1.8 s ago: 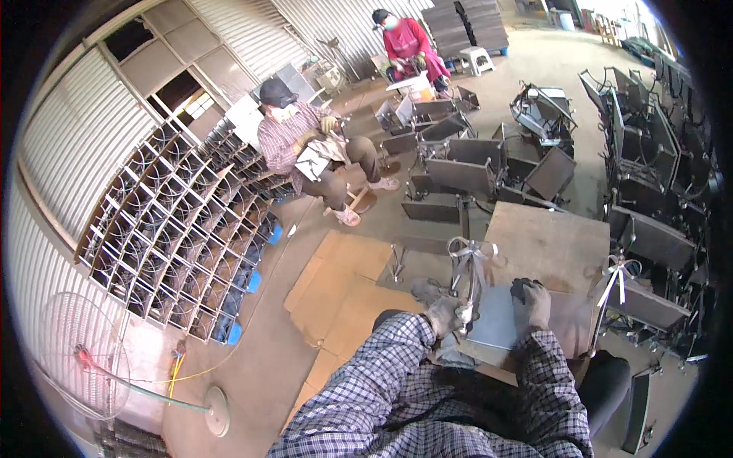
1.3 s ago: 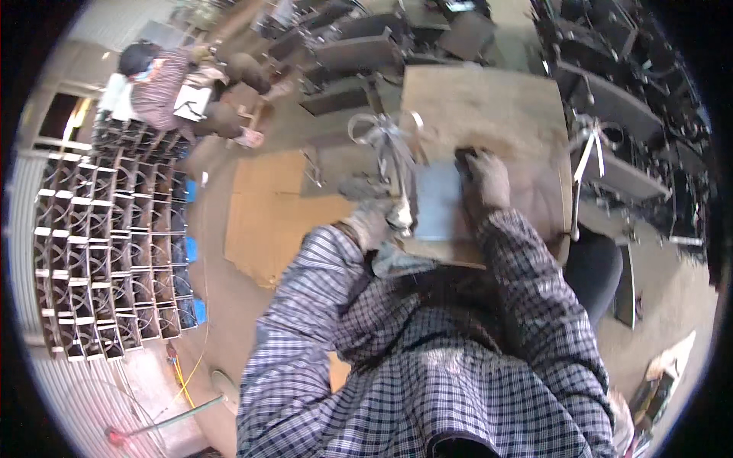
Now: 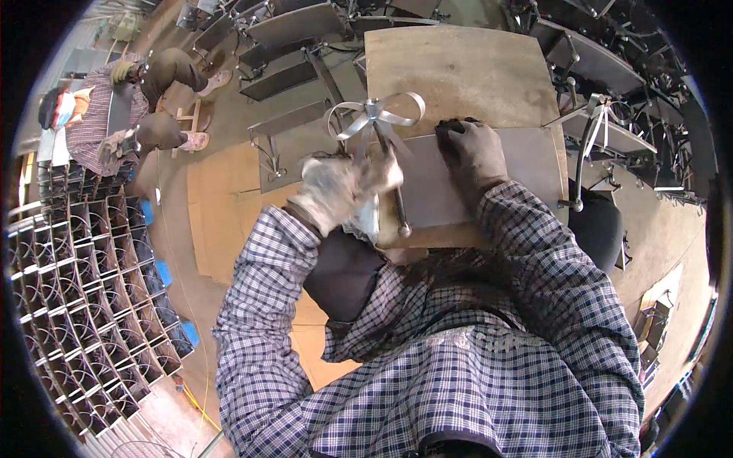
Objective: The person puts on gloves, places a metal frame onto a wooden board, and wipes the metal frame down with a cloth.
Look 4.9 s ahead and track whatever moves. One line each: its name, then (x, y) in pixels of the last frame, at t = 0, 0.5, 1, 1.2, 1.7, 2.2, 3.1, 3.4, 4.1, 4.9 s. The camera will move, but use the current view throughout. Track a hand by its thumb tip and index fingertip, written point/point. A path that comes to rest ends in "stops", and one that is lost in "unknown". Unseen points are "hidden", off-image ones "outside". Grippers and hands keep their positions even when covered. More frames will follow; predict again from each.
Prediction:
stained white wiping cloth: (369, 195) (332, 139) (319, 101) (336, 102) (335, 96) (364, 164) (369, 187) (325, 92) (370, 201) (351, 202)
left hand: (373, 189)/(367, 170) (345, 127)/(340, 108) (333, 82)/(331, 76) (363, 131)/(365, 107) (358, 134)/(364, 99) (366, 166)/(360, 155) (349, 181)/(351, 167) (353, 113)/(333, 85) (368, 219)/(369, 198) (324, 206)/(320, 189)

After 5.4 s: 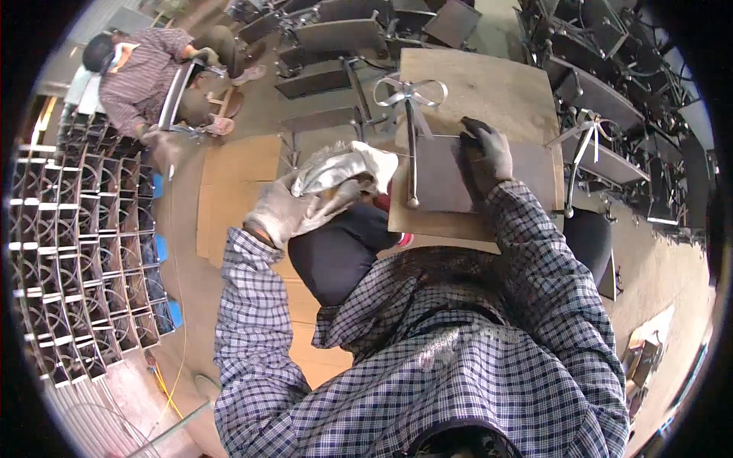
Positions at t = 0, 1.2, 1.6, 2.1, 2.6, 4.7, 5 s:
gray metal tray frame with bow handles: (486, 174) (487, 176) (487, 176) (486, 175) (490, 172) (508, 177) (509, 178)
stained white wiping cloth: (341, 172) (365, 224) (366, 216) (388, 240) (389, 236) (412, 212) (414, 213)
left hand: (315, 193)/(308, 176) (361, 173)/(363, 181) (375, 165)/(370, 176) (407, 197)/(416, 177) (393, 190)/(408, 178) (424, 189)/(424, 148) (425, 200)/(423, 160)
right hand: (467, 140)/(467, 119) (492, 179)/(502, 152) (438, 186)/(435, 177) (407, 205)/(418, 181) (419, 189)/(418, 157) (463, 156)/(462, 144) (464, 154)/(463, 147)

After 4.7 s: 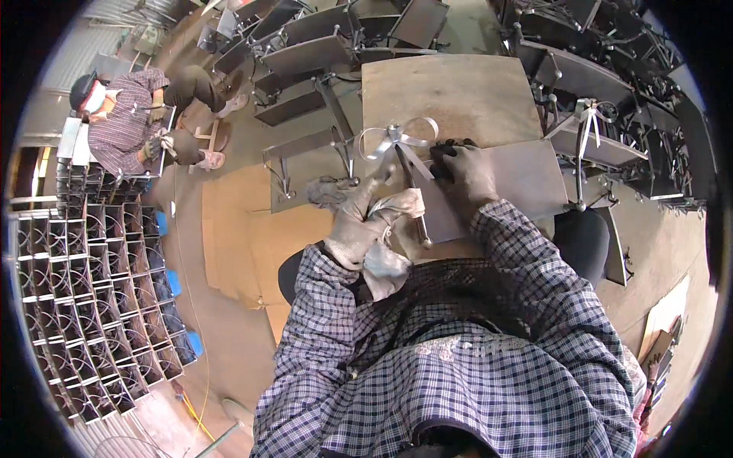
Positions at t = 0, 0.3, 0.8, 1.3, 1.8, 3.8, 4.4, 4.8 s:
stained white wiping cloth: (389, 240) (391, 242) (372, 228) (371, 223) (375, 223) (470, 225) (458, 165) (465, 172)
left hand: (400, 214)/(394, 172) (402, 225)/(392, 186) (379, 178)/(396, 161) (381, 190)/(389, 177) (378, 185)/(383, 178) (435, 226)/(428, 216) (432, 226)/(423, 218) (430, 228)/(422, 226)
right hand: (440, 169)/(438, 155) (441, 167)/(440, 159) (437, 165)/(434, 156) (438, 167)/(440, 162) (443, 170)/(443, 161) (441, 163)/(433, 154) (432, 113)/(430, 103) (437, 130)/(438, 121)

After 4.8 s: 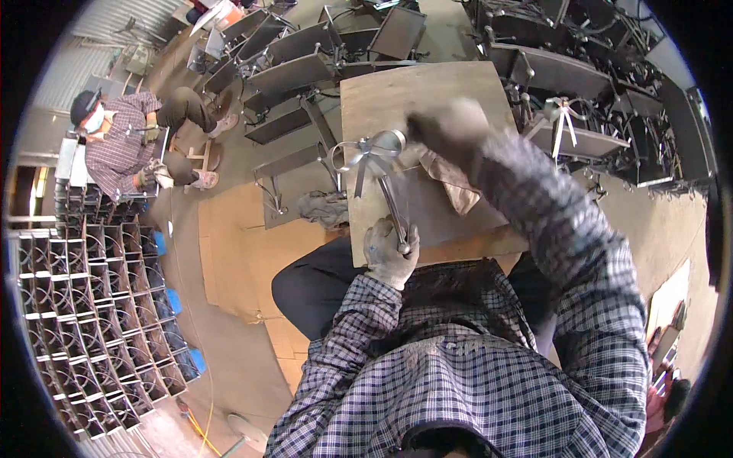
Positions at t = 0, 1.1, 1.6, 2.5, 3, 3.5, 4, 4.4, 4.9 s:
gray metal tray frame with bow handles: (475, 195) (476, 189) (477, 186) (479, 188) (479, 191) (472, 205) (465, 200) (460, 212) (460, 212)
stained white wiping cloth: (447, 176) (452, 186) (437, 225) (418, 219) (409, 242) (392, 275) (397, 253) (400, 263) (392, 286)
left hand: (418, 232)/(410, 230) (407, 243)/(394, 233) (409, 211)/(411, 218) (379, 214)/(381, 208) (402, 232)/(403, 228) (365, 251)/(369, 242) (397, 265)/(387, 255) (373, 276)/(368, 278) (329, 302)/(326, 290)
right hand: (419, 138)/(419, 129) (430, 210)/(436, 196) (426, 239)/(419, 223) (447, 212)/(449, 195) (425, 251)/(422, 236) (408, 281)/(408, 264) (400, 253)/(399, 243) (411, 249)/(407, 242) (455, 243)/(447, 238)

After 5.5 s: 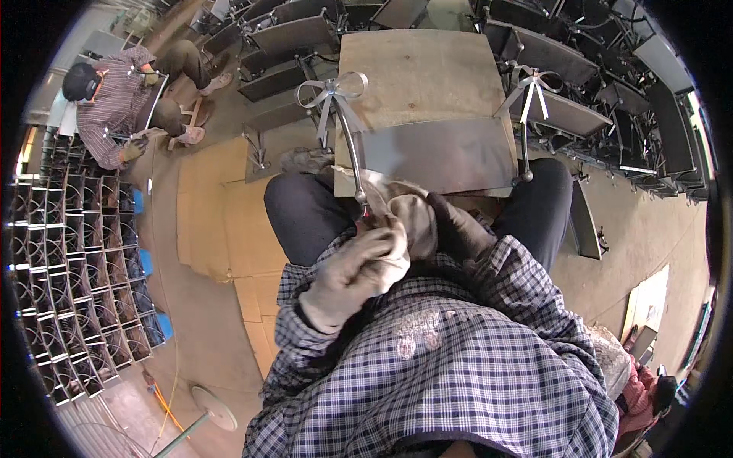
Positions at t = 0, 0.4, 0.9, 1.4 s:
stained white wiping cloth: (401, 218) (406, 211) (383, 226) (371, 189)
left hand: (386, 269)/(392, 245) (393, 258)/(400, 237) (337, 189)/(353, 180) (333, 184)/(359, 159)
right hand: (433, 197)/(399, 204) (428, 209)/(422, 211) (411, 223)/(404, 221) (388, 255)/(395, 174)

